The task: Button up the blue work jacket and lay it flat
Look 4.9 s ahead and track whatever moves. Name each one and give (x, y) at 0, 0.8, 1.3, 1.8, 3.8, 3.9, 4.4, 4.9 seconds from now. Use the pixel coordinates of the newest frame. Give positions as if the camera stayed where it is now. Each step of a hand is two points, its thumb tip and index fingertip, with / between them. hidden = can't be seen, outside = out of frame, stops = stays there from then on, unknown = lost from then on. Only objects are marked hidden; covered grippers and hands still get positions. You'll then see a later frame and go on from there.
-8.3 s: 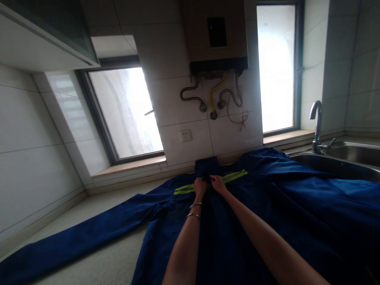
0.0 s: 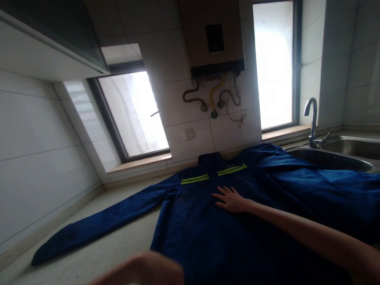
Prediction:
left hand: outside (169, 214)/(174, 204) (168, 213)/(174, 204) (185, 201)/(186, 193) (179, 184)/(176, 180) (197, 177)/(195, 175) (208, 179)/(205, 176) (202, 167)/(200, 167)

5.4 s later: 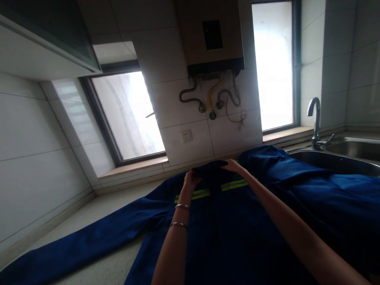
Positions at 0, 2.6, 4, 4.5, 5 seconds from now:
left hand: (194, 171)/(197, 171) (196, 176)/(194, 175) (196, 179)/(196, 176) (194, 176)/(193, 174) (193, 181)/(195, 177)

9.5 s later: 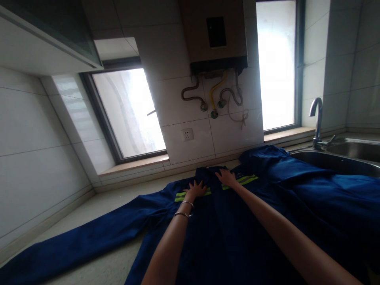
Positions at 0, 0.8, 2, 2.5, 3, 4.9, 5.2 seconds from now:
left hand: (208, 185)/(203, 181) (214, 174)/(214, 169) (223, 166)/(221, 172) (216, 160)/(216, 164) (220, 166)/(218, 165) (220, 166)/(218, 169) (218, 166)/(218, 166)
right hand: (217, 173)/(221, 171) (236, 168)/(236, 169) (237, 171)/(238, 173) (234, 160)/(233, 160) (219, 162)/(222, 164) (224, 164)/(222, 160) (225, 167)/(222, 160)

